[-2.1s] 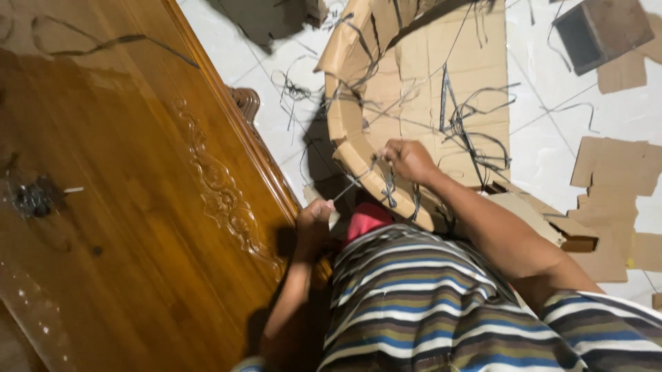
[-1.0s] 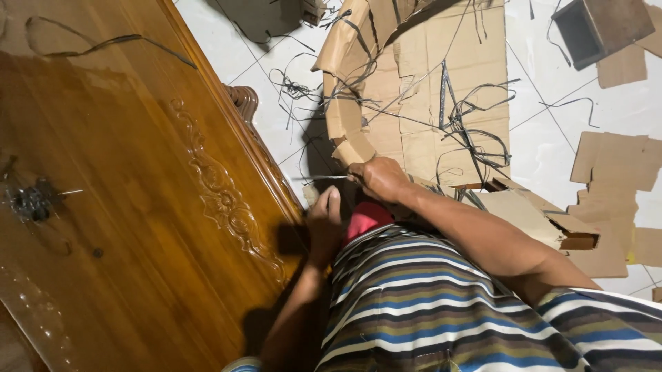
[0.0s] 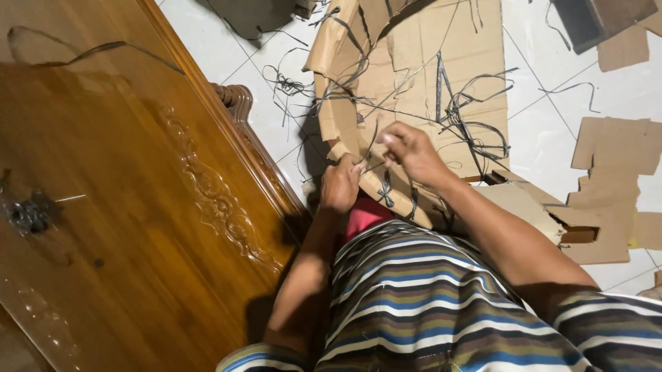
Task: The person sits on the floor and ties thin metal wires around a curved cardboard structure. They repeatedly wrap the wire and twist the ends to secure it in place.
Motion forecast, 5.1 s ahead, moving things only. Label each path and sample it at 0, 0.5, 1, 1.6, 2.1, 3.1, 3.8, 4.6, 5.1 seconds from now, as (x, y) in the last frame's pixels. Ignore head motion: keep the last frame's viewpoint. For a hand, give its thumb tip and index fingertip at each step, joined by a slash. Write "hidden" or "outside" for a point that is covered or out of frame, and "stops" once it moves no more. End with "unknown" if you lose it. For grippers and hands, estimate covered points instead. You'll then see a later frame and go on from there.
thin gray tie strip: (367, 155) (362, 166) (351, 161) (348, 165) (348, 170) (351, 174) (355, 174) (358, 174) (361, 167)
left hand: (361, 166)/(359, 164) (361, 172)/(358, 180) (354, 167)/(359, 171) (345, 167)/(349, 166) (349, 182)/(336, 162) (356, 193)/(353, 183) (360, 189)/(355, 178) (345, 192)/(344, 195) (356, 180)/(359, 184)
right hand: (385, 137)/(378, 139) (346, 126)/(354, 95) (364, 172)/(363, 158) (364, 175)/(356, 174) (358, 178)/(356, 184) (359, 178)/(361, 186) (357, 176)/(362, 184) (364, 161)/(372, 161) (368, 158)/(375, 162)

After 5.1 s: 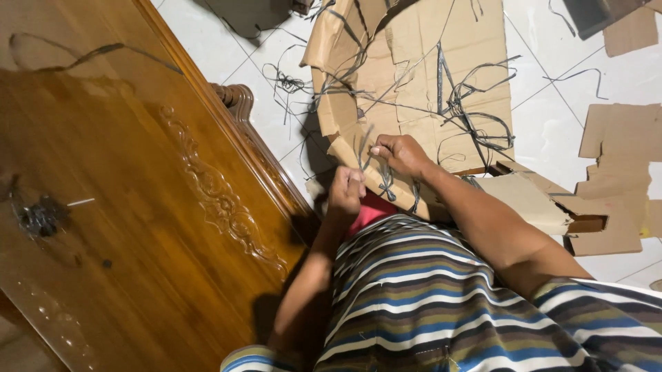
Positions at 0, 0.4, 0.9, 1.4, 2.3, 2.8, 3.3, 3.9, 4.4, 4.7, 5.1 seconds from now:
thin gray tie strip: (480, 83) (480, 83) (480, 83) (477, 90) (385, 150) (400, 135) (429, 146) (485, 155) (525, 181) (585, 173) (568, 185)
left hand: (358, 173)/(361, 177) (337, 169)/(335, 166) (345, 123)/(313, 123) (350, 113)/(317, 116) (376, 164)/(373, 165) (300, 156)/(292, 163) (308, 159)/(305, 170) (347, 208)/(348, 213) (392, 250)/(389, 255) (455, 268)/(453, 276) (488, 280)/(485, 288)
right hand: (370, 151)/(377, 155) (424, 138)/(425, 140) (486, 143)/(486, 147) (464, 132)/(463, 136) (381, 163)/(374, 155) (485, 119)/(479, 122) (528, 131)/(518, 141) (584, 109)/(572, 123) (620, 116)/(604, 131) (635, 99)/(626, 114) (613, 96)/(607, 103)

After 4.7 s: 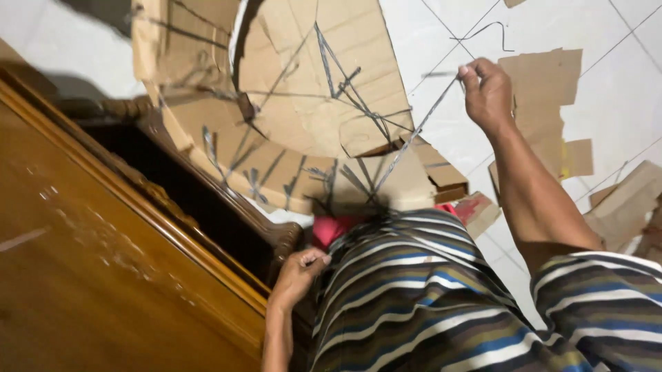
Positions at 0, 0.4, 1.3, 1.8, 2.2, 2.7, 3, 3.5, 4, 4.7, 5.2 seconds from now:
curved cardboard chair structure: (284, 83) (284, 83) (284, 83) (311, 127) stops
thin gray tie strip: (398, 155) (403, 158) (399, 190) (390, 183) (407, 177) (401, 180) (404, 180) (408, 188) (411, 219) (452, 238) (423, 251)
left hand: (328, 258)/(326, 266) (368, 262)/(372, 269) (421, 232)/(420, 230) (403, 208)/(396, 206) (409, 199)/(404, 199) (408, 201)/(404, 202) (410, 197)/(407, 199) (399, 211)/(401, 209) (399, 203)/(403, 204) (395, 245)/(401, 250) (424, 289)/(424, 285)
right hand: (464, 67)/(464, 82) (451, 64)/(451, 71) (377, 152)/(381, 143) (353, 146)/(375, 152) (360, 133)/(364, 148) (347, 136)/(364, 146) (347, 146)/(363, 149) (407, 116)/(404, 110) (419, 213)/(416, 210) (434, 200)/(438, 206) (413, 217)/(414, 227)

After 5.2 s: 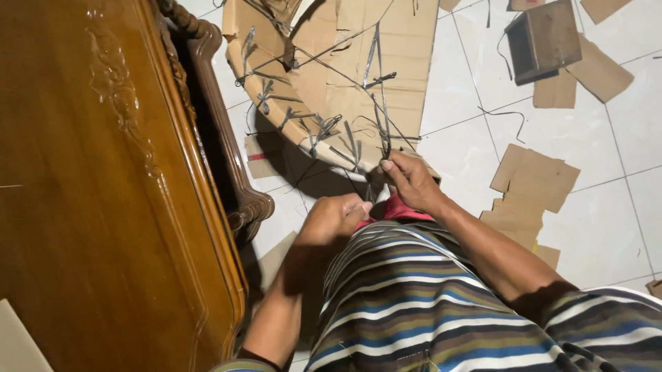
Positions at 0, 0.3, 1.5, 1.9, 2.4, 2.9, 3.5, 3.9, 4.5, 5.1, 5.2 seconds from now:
thin gray tie strip: (381, 181) (409, 163) (410, 144) (415, 147) (404, 160) (383, 146) (392, 169) (386, 163) (424, 175) (400, 169) (401, 172)
left hand: (367, 211)/(368, 217) (414, 181)/(416, 193) (406, 161)/(405, 149) (407, 168)/(411, 171) (394, 160)/(397, 161) (394, 187)/(389, 192) (386, 165)/(397, 167) (388, 167)/(391, 175) (414, 183)/(411, 180) (395, 186)/(400, 189) (383, 183)/(393, 195)
right hand: (385, 159)/(382, 171) (400, 173)/(400, 186) (419, 114)/(411, 127) (438, 90)/(427, 98) (415, 148)/(414, 157) (379, 131)/(382, 148) (402, 166)/(404, 165) (402, 162)/(401, 167) (385, 168)/(390, 176) (411, 137)/(405, 136) (412, 141)/(406, 141)

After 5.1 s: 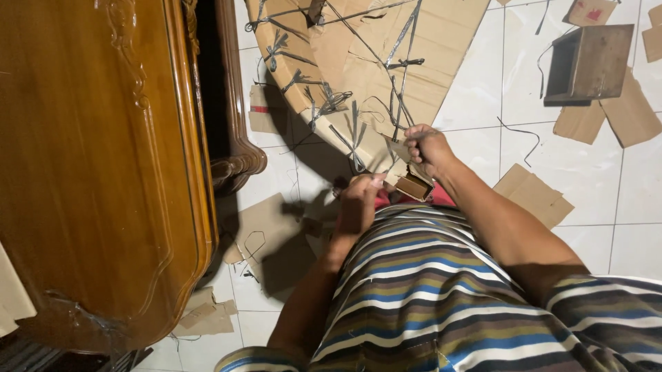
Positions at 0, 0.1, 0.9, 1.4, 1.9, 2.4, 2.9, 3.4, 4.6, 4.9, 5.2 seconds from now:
thin gray tie strip: (391, 165) (391, 167) (399, 148) (379, 153) (386, 167) (382, 175) (392, 173) (393, 174) (385, 172) (383, 171) (384, 167)
left hand: (379, 182)/(383, 187) (368, 177)/(375, 191) (391, 164)/(389, 166) (387, 163)/(390, 171) (379, 168)/(386, 164) (387, 176)/(378, 163) (385, 174)/(375, 160) (386, 178)/(376, 161) (371, 193)/(378, 189) (375, 198)/(375, 197) (350, 198)/(350, 199)
right hand: (413, 133)/(407, 131) (412, 138)/(406, 136) (408, 129)/(407, 138) (386, 153)/(386, 143) (392, 174)/(394, 173) (390, 178)/(390, 179) (395, 178)/(391, 177) (393, 179)/(389, 172) (395, 130)/(388, 136) (391, 133)/(383, 136) (418, 122)/(429, 112)

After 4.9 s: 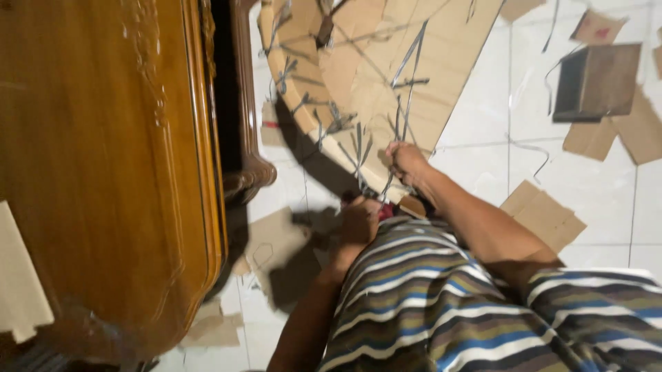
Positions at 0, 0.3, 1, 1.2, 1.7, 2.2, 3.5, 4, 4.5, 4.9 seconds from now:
thin gray tie strip: hidden hidden hidden hidden hidden (411, 144) (608, 5) outside outside outside
left hand: (378, 213)/(378, 212) (355, 212)/(354, 213) (374, 172)/(339, 167) (372, 167)/(344, 165) (368, 152)/(343, 160) (365, 150)/(352, 156) (596, 85)/(572, 59) (614, 8)/(601, 24) outside outside
right hand: (396, 149)/(388, 152) (421, 140)/(432, 130) (406, 174)/(401, 176) (425, 162)/(419, 168) (445, 142)/(449, 143) (419, 149)/(424, 149) outside outside outside outside

